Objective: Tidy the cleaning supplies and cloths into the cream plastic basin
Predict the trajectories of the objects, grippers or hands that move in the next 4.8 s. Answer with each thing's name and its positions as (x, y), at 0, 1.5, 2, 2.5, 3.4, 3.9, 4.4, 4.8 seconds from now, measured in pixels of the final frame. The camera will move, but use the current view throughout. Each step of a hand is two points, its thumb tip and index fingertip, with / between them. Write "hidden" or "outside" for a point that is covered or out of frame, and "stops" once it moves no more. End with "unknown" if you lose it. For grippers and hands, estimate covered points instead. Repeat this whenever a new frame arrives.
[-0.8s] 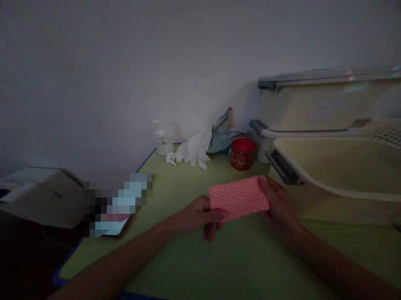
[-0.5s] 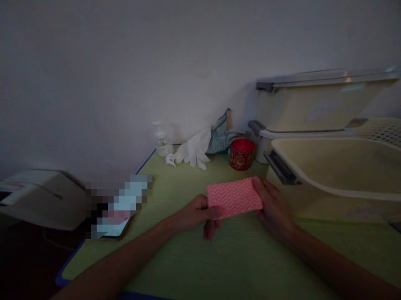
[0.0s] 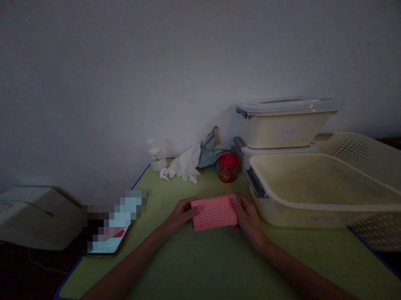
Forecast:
pink scouring sponge: (215, 212) (334, 156) (297, 181) (283, 194) (285, 202) (286, 199) stops
left hand: (202, 209)/(201, 213) (312, 173)/(300, 182) (282, 199)/(285, 200) (277, 198)/(281, 198) stops
right hand: (231, 195)/(230, 206) (335, 135)/(324, 142) (288, 164)/(284, 172) (277, 181)/(273, 177) (286, 205)/(279, 204) (306, 216)/(287, 206) (300, 214)/(266, 191) (296, 220)/(261, 192)

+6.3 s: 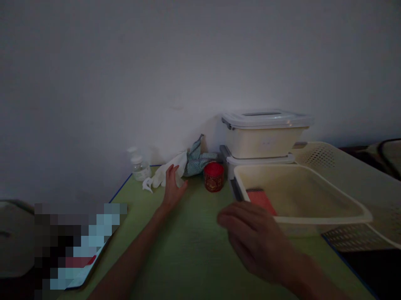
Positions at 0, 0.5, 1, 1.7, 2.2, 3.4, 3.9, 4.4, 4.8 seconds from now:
red cloth roll in gold-printed wrapper: (214, 177) (214, 177) (214, 177) (214, 177) (209, 178) (197, 200) (198, 196) (194, 203) (189, 209)
white rubber glove: (179, 163) (179, 164) (184, 162) (189, 165) (216, 184) stops
left hand: (186, 180)/(182, 165) (181, 185)/(182, 174) (183, 174)/(184, 164) (193, 184)/(192, 171) (199, 185)/(204, 176) (197, 175)/(203, 181) (191, 182)/(196, 184) (188, 198)/(191, 186) (184, 198)/(188, 194)
right hand: (232, 219)/(220, 227) (208, 200)/(203, 198) (209, 202)/(206, 198) (212, 200)/(214, 189) unknown

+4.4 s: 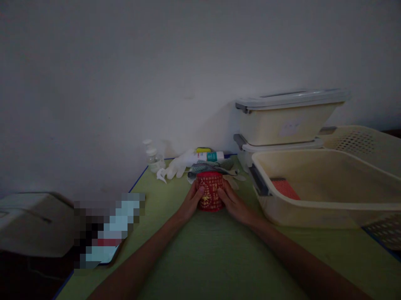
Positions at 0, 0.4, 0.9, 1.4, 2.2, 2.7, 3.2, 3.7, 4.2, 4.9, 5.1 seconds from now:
red cloth roll in gold-printed wrapper: (211, 192) (204, 197) (205, 202) (205, 205) (203, 204) (204, 201) (202, 202) (208, 198) (207, 200) (206, 203) (207, 204)
left hand: (204, 185)/(206, 176) (200, 185)/(204, 183) (201, 190)/(206, 186) (202, 190)/(206, 187) (192, 183)/(202, 186) (195, 178)/(207, 183) (201, 187)/(204, 189) (198, 183)/(204, 184) (196, 181)/(203, 182) unknown
right hand: (217, 187)/(211, 175) (209, 207)/(213, 175) (207, 219)/(211, 180) (209, 222)/(209, 183) (205, 225)/(214, 177) (205, 220)/(213, 184) (204, 221)/(212, 182) (205, 219)/(216, 180) (204, 222)/(214, 180) (205, 221)/(213, 188) (205, 222)/(213, 188)

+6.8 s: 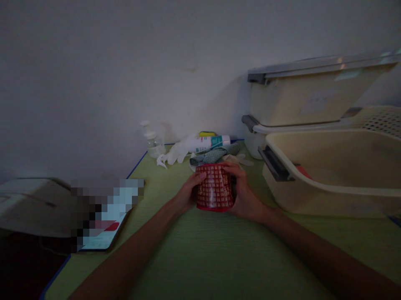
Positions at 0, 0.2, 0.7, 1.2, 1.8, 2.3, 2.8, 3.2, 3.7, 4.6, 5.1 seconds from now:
red cloth roll in gold-printed wrapper: (214, 187) (214, 188) (213, 189) (213, 189) (213, 190) (213, 188) (211, 188) (210, 187) (212, 191) (217, 200) (219, 200)
left hand: (208, 172)/(212, 172) (207, 173)/(211, 171) (198, 163)/(212, 173) (198, 163)/(212, 173) (200, 164)/(211, 172) (199, 164)/(211, 171) (199, 162)/(213, 171) (198, 162)/(211, 169) (198, 163)/(211, 171) (213, 190)/(222, 177) (216, 189)/(222, 182)
right hand: (211, 208)/(225, 169) (211, 208)/(224, 169) (211, 210)/(223, 168) (211, 208)/(222, 168) (211, 210)/(222, 169) (210, 209)/(221, 168) (209, 208)/(219, 169) (208, 212)/(220, 169) (220, 201)/(224, 168) (225, 205)/(227, 168) (226, 202)/(221, 172)

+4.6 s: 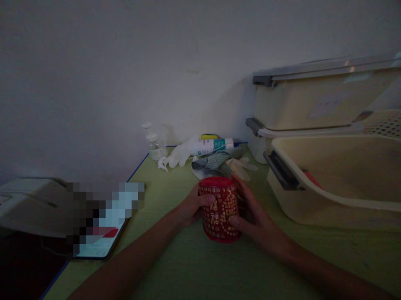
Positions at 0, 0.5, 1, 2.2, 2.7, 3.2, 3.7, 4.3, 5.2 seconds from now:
red cloth roll in gold-printed wrapper: (221, 209) (222, 209) (227, 218) (228, 221) (230, 213) (232, 215) (232, 215) (234, 215) (238, 216)
left hand: (217, 199)/(226, 184) (219, 198)/(226, 188) (228, 214)/(234, 190) unknown
right hand: (229, 215)/(231, 174) (230, 212)/(225, 178) (242, 206)/(225, 180) (238, 210)/(221, 194) (239, 235)/(224, 213) (241, 241)/(222, 224) (238, 241)/(219, 223) (242, 238)/(229, 215) (259, 216)/(251, 208)

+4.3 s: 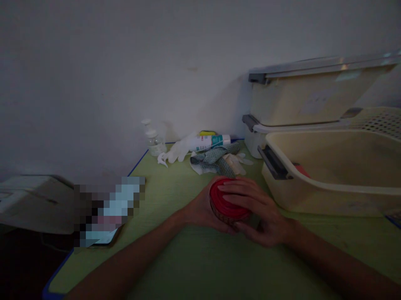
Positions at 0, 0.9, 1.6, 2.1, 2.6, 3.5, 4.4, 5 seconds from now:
red cloth roll in gold-printed wrapper: (229, 203) (233, 203) (223, 191) (221, 189) (242, 135) (374, 154) (364, 171) (357, 172)
left hand: (234, 231)/(235, 182) (239, 244)/(237, 181) (217, 187)/(220, 174) (216, 191)/(212, 155) (238, 138)/(248, 106) (372, 166)/outside (353, 191)/(380, 162) (337, 190)/(367, 158)
right hand: (235, 222)/(224, 201) (251, 202)/(243, 195) (237, 183)/(223, 173) (236, 182)/(226, 176) (239, 187)/(226, 190) (243, 197)/(229, 201) (240, 199)/(228, 203) (243, 198)/(227, 202)

